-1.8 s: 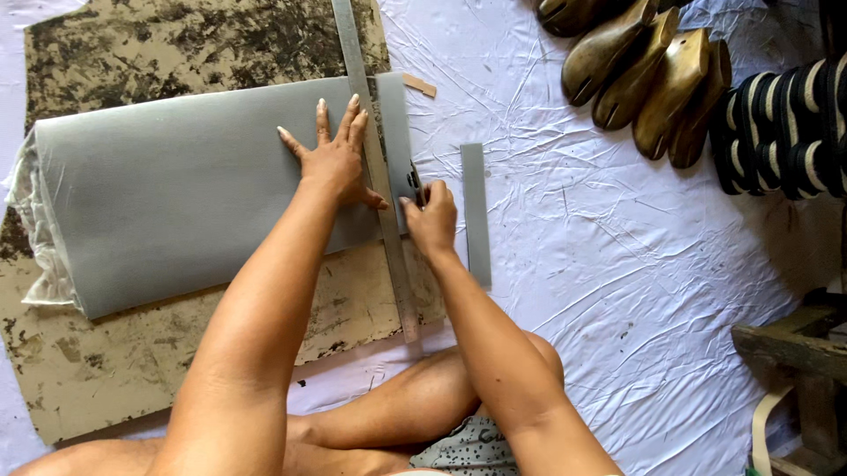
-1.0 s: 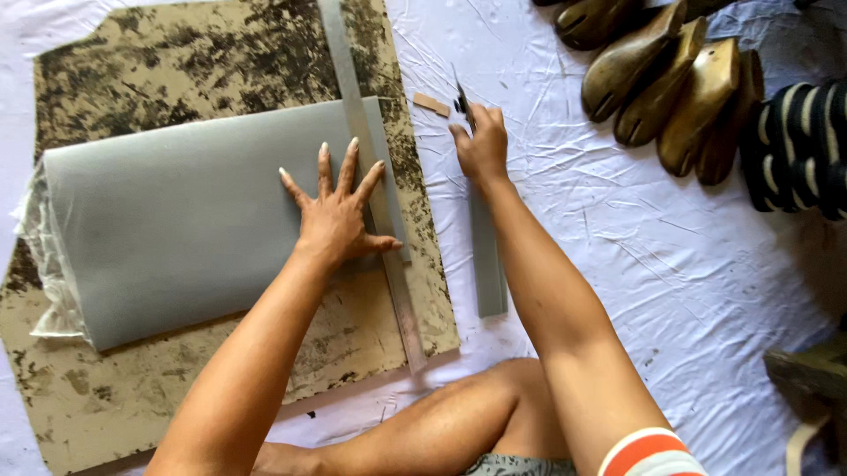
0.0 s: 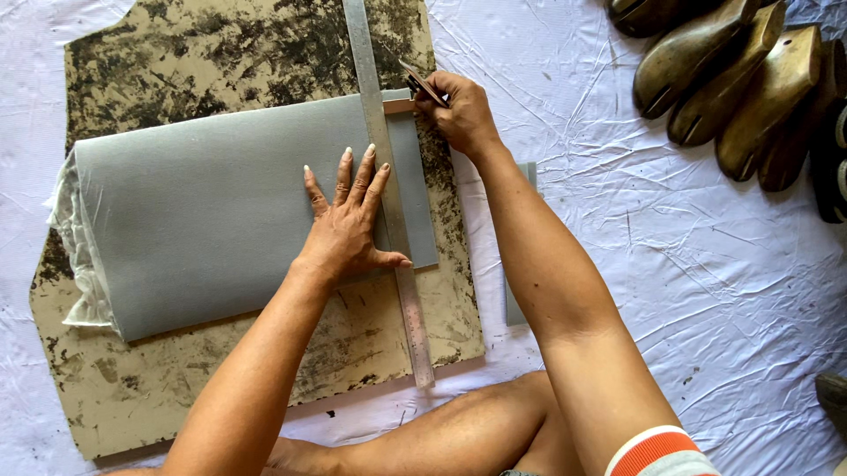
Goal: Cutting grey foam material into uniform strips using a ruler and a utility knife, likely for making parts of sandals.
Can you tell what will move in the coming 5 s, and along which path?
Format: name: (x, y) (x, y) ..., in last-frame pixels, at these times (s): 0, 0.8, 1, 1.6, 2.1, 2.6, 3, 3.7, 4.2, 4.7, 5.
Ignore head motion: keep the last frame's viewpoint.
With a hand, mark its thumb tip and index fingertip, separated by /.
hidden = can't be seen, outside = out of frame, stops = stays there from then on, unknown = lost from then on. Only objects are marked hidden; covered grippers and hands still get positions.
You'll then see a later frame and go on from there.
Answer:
black utility knife: (426, 87) (426, 88) (438, 105) (446, 222) (445, 221) (443, 221) (444, 222) (458, 163) (431, 109) stops
small tan template strip: (402, 106) (403, 107) (412, 123) (429, 241) (428, 241) (428, 241) (428, 241) (431, 178) (410, 132) stops
right hand: (421, 103)/(418, 101) (424, 102)/(420, 104) (433, 127)/(427, 126) (442, 235)/(445, 230) (442, 234)/(444, 232) (441, 235)/(443, 233) (442, 237)/(443, 233) (446, 176)/(447, 181) (427, 125)/(423, 126) stops

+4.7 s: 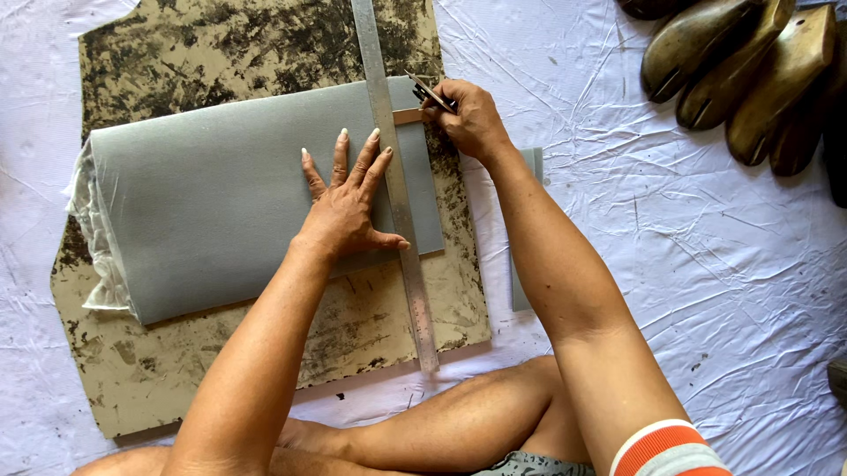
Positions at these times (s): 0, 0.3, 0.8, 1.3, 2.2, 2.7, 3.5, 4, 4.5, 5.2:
long steel ruler: (393, 166) (393, 166) (394, 165) (394, 167) (395, 167) (395, 172) (398, 177) (396, 173) (370, 177) (353, 173)
black utility knife: (431, 93) (434, 94) (436, 94) (454, 210) (474, 130) (396, 105) (453, 228) (550, 248) (527, 192) (472, 133)
small tan template strip: (413, 116) (413, 116) (414, 114) (435, 227) (449, 165) (455, 172) (455, 172) (455, 172) (455, 172) (437, 142)
grey foam strip: hidden hidden hidden hidden hidden hidden (418, 169) (527, 215) (537, 192) (537, 192)
right hand: (431, 111)/(426, 111) (433, 109)/(425, 109) (436, 114)/(427, 114) (451, 223)/(452, 217) (460, 157)/(470, 142) (401, 124)/(401, 79) (447, 241)/(458, 219) (540, 259)/(543, 258) (526, 212)/(547, 199) (451, 150)/(464, 147)

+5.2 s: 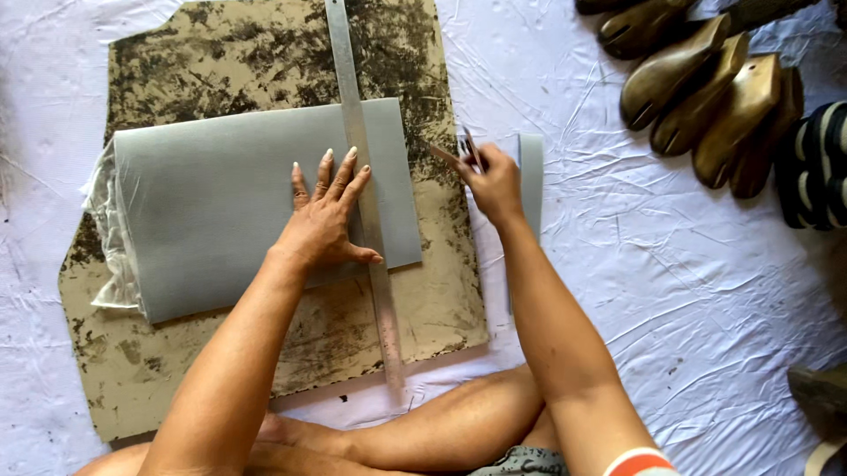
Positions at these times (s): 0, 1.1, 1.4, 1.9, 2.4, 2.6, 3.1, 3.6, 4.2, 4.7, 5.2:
black utility knife: (472, 151) (412, 105) (411, 105) (434, 209) (427, 229) (425, 227) (426, 225) (425, 226) (424, 228) (424, 226) (440, 144)
small tan template strip: (446, 156) (392, 122) (393, 122) (410, 221) (412, 245) (412, 245) (411, 243) (411, 243) (411, 243) (412, 242) (416, 159)
right hand: (453, 165)/(464, 163) (404, 120)/(408, 121) (405, 121)/(408, 119) (423, 217)/(425, 217) (424, 241)/(429, 237) (424, 242)/(428, 237) (426, 240)/(427, 236) (424, 240)/(426, 236) (424, 242)/(426, 237) (426, 242)/(426, 237) (427, 163)/(430, 165)

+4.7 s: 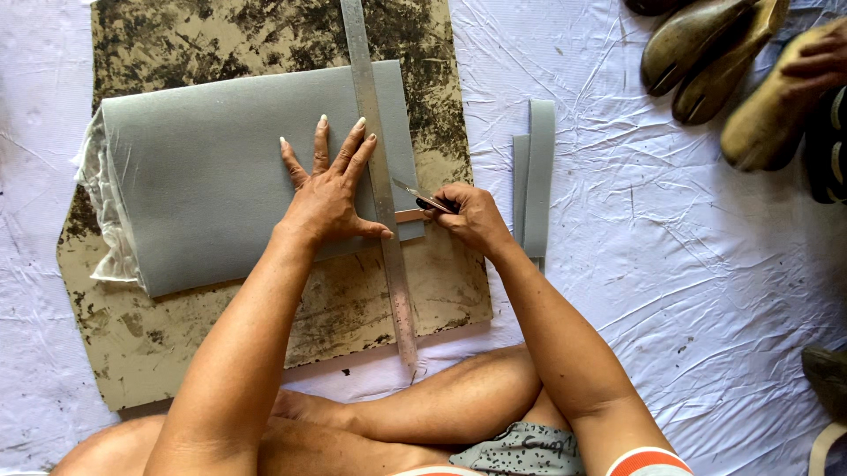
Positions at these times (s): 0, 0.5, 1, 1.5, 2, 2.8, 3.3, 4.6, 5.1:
long steel ruler: (377, 157) (376, 155) (375, 154) (376, 155) (375, 156) (372, 155) (376, 168) (377, 161) (351, 159)
black utility knife: (427, 200) (444, 111) (417, 79) (416, 80) (421, 72) (392, 210) (429, 197) (454, 56) (402, 69)
small tan template strip: (414, 216) (418, 127) (396, 100) (394, 99) (413, 63) (417, 64) (417, 64) (419, 63) (370, 90)
left hand: (390, 240)/(372, 138) (390, 241)/(372, 136) (391, 242)/(370, 138) (391, 241)/(371, 138) (394, 240)/(375, 137) (386, 235)/(372, 141) (385, 254)/(370, 182) (404, 270)/(395, 197) (382, 286)/(362, 194)
right hand: (430, 216)/(429, 210) (430, 132)/(433, 134) (409, 93)/(414, 98) (410, 93)/(412, 96) (423, 86)/(422, 67) (398, 243)/(393, 193) (423, 206)/(434, 195) (437, 72)/(449, 55) (391, 87)/(395, 85)

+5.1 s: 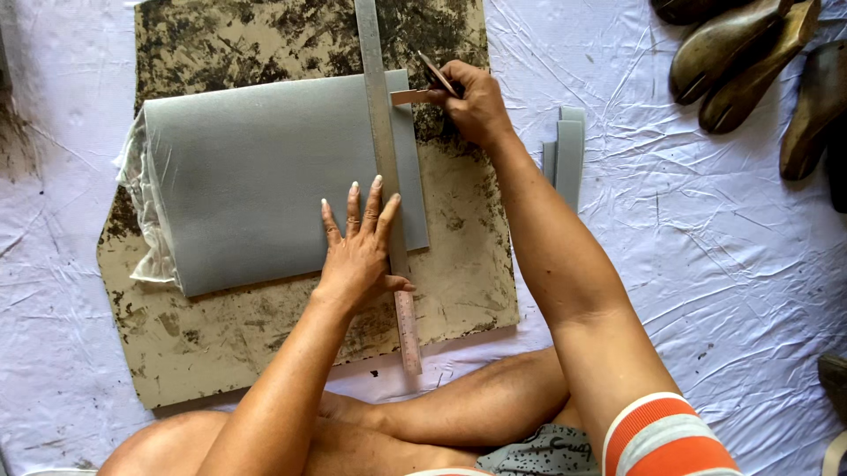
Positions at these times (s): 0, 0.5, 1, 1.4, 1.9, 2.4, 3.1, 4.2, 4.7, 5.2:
black utility knife: (439, 75) (425, 77) (432, 88) (443, 214) (438, 212) (437, 210) (426, 85) (453, 73) (383, 106) (419, 313)
small tan template strip: (410, 97) (401, 98) (405, 106) (420, 228) (418, 227) (418, 227) (402, 104) (424, 85) stops
left hand: (411, 290)/(396, 199) (406, 292)/(385, 193) (406, 289)/(381, 190) (400, 279)/(381, 182) unknown
right hand: (428, 93)/(432, 91) (417, 94)/(426, 95) (421, 108)/(430, 110) (445, 225)/(443, 220) (446, 228)/(439, 218) (443, 227)/(440, 218) (419, 99)/(427, 99) (447, 97)/(445, 85) (390, 128)/(387, 82) (429, 344)/(423, 297)

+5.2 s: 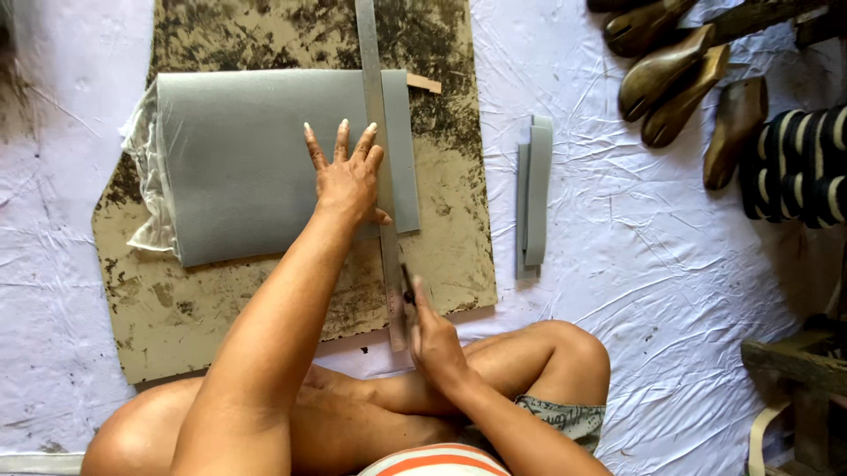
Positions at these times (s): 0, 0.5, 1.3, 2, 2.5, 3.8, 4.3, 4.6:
long steel ruler: (380, 155) (380, 164) (381, 170) (352, 158) stops
black utility knife: (409, 287) (416, 197) (540, 182) (438, 83) (396, 80) (415, 200) (406, 203) (404, 203)
small tan template strip: (423, 83) (423, 83) (423, 83) (414, 88) (374, 92) (390, 207) (388, 214) (387, 213)
grey foam strip: (401, 151) (395, 149) (534, 201) (533, 193) stops
left hand: (386, 226)/(377, 161) (384, 229)/(373, 164) (399, 246)/(396, 188) (375, 259)/(352, 163) (369, 263)/(353, 164) (365, 253)/(354, 163) stops
right hand: (418, 316)/(414, 272) (421, 204)/(423, 203) (520, 186)/(539, 183) (421, 97)/(428, 90) (385, 91)/(385, 89) (417, 210)/(409, 201) (415, 216)/(406, 206) (407, 214)/(405, 208)

